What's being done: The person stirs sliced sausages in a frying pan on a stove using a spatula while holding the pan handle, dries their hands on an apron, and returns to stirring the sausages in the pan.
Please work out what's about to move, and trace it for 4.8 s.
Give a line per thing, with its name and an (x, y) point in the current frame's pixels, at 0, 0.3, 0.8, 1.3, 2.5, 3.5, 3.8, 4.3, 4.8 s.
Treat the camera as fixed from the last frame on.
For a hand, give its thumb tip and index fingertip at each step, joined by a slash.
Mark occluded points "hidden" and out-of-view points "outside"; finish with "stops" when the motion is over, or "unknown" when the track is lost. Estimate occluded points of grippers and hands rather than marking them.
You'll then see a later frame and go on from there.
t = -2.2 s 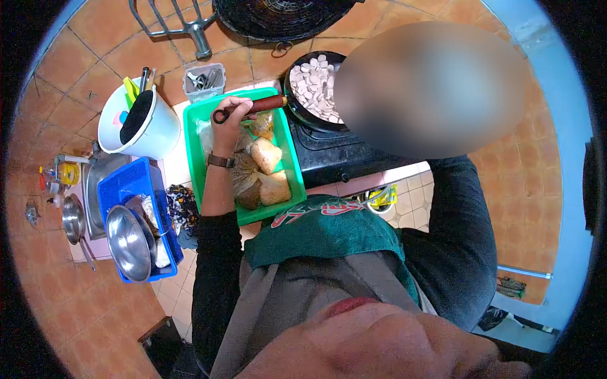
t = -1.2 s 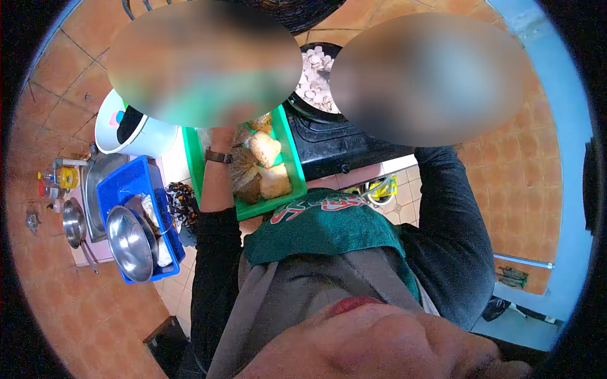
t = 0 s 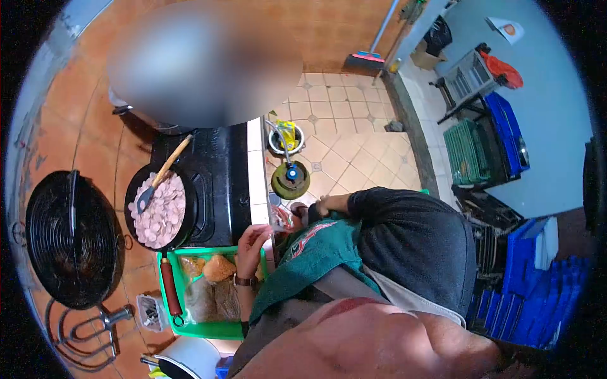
spatula with wooden handle: (161, 175) (161, 175) (161, 175) (161, 175) (161, 175) (149, 155) (167, 168) (161, 166) (169, 191)
left hand: (265, 233)/(266, 226) (284, 210)/(284, 203) (332, 155)/(315, 136) (356, 136)/(346, 125) (305, 197)/(301, 184) (171, 301)/(160, 300) (163, 301)/(163, 299) (162, 305)/(165, 301) (160, 303)/(167, 305)

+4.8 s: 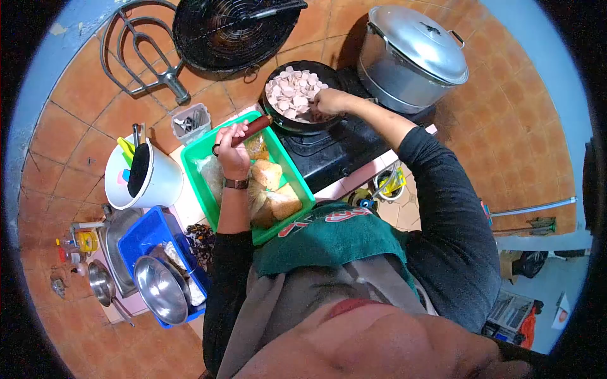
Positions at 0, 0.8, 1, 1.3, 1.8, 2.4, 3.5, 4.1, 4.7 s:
spatula with wooden handle: (330, 101) (356, 88) (346, 100) (332, 100) (364, 82) (316, 106) (355, 82) (350, 81) (351, 91)
right hand: (316, 109)/(320, 107) (349, 91)/(350, 89) (334, 106)/(337, 103) (319, 102)/(328, 102) (355, 92)/(359, 89) (304, 112)/(310, 107) (348, 87)/(346, 82) (342, 87)/(336, 85) (342, 100)/(340, 96)

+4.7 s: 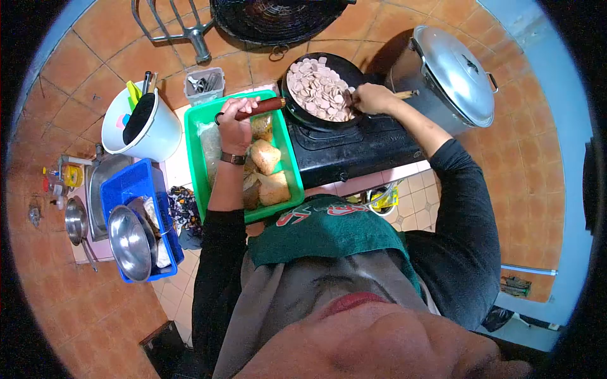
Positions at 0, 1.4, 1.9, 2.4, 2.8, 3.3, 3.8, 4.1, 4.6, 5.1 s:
black frying pan with wooden handle: (325, 90) (310, 90) (304, 90) (305, 89) (316, 89) (322, 88) stops
spatula with wooden handle: (374, 99) (357, 107) (338, 94) (368, 85) (359, 103) (378, 78) (379, 75) (339, 62) (371, 65) (378, 99)
right hand: (362, 105)/(361, 101) (339, 115)/(343, 110) (329, 95)/(332, 97) (359, 83)/(362, 88) (343, 104)/(346, 101) (366, 80)/(366, 77) (361, 77)/(358, 72) (329, 70)/(323, 64) (363, 74)/(357, 70) (365, 109)/(364, 106)

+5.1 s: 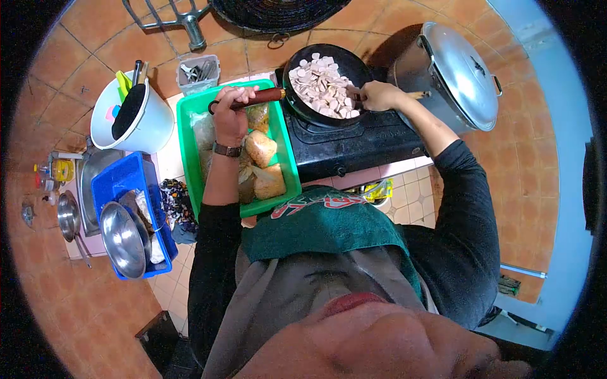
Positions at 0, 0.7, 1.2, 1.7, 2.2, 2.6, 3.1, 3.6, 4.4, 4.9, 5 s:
spatula with wooden handle: (382, 95) (362, 80) (375, 99) (341, 91) (369, 76) (367, 104) (371, 72) (374, 70) (353, 91) (363, 82) (373, 74)
right hand: (368, 105)/(366, 101) (359, 77)/(362, 85) (360, 109)/(357, 105) (335, 90)/(337, 90) (359, 77)/(361, 75) (355, 104)/(356, 101) (358, 73)/(353, 69) (364, 74)/(359, 69) (336, 97)/(338, 101) (361, 77)/(361, 84) (371, 75)/(372, 78)

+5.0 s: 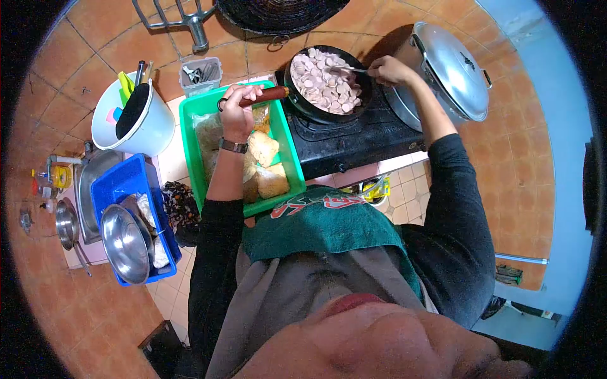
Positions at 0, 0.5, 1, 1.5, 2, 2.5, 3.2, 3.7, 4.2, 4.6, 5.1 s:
spatula with wooden handle: (370, 72) (349, 103) (342, 88) (375, 73) (374, 92) (353, 95) (392, 94) (349, 95) (366, 76) (373, 98) (392, 111)
left hand: (246, 87)/(244, 94) (247, 88)/(246, 96) (247, 89)/(246, 95) (248, 89)/(247, 96) (247, 90)/(247, 97) (248, 90)/(247, 97) (268, 110)/(269, 113) (272, 116)/(275, 121) (278, 119)/(272, 117) (316, 138)/(308, 138) (318, 137)/(315, 135)
right hand: (369, 73)/(369, 76) (331, 107)/(324, 106) (337, 86)/(343, 90) (364, 70)/(367, 69) (359, 92)/(365, 88) (335, 97)/(336, 93) (378, 104)/(375, 102) (333, 97)/(336, 96) (362, 75)/(367, 81) (367, 96)/(367, 93) (391, 111)/(391, 109)

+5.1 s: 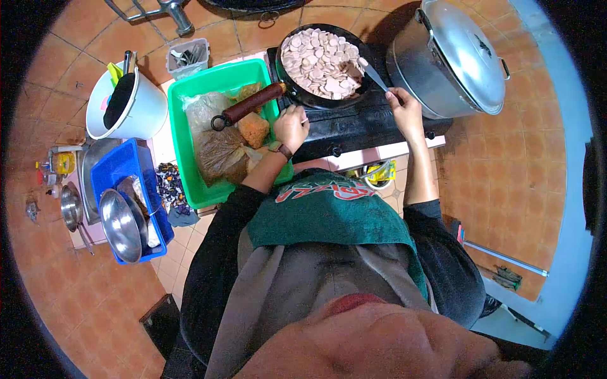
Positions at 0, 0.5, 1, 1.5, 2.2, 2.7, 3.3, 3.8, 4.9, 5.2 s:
spatula with wooden handle: (391, 94) (394, 80) (379, 51) (331, 58) (341, 80) (335, 59) (329, 79) (360, 70) (345, 43) (358, 79)
left hand: (307, 119)/(304, 117) (331, 93)/(337, 80) (240, 104)/(230, 92) (242, 99)/(246, 106) (236, 96)/(237, 110) (238, 99)/(239, 114) (241, 97)/(242, 115) (238, 98)/(240, 115) (242, 99)/(245, 111) (242, 99)/(245, 111)
right hand: (389, 94)/(389, 91) (389, 79)/(390, 70) (372, 50)/(371, 47) (360, 63)/(360, 58) (342, 84)/(336, 80) (360, 64)/(363, 69) (313, 82)/(318, 79) (356, 68)/(359, 75) (333, 44)/(335, 43) (340, 81)/(345, 78)

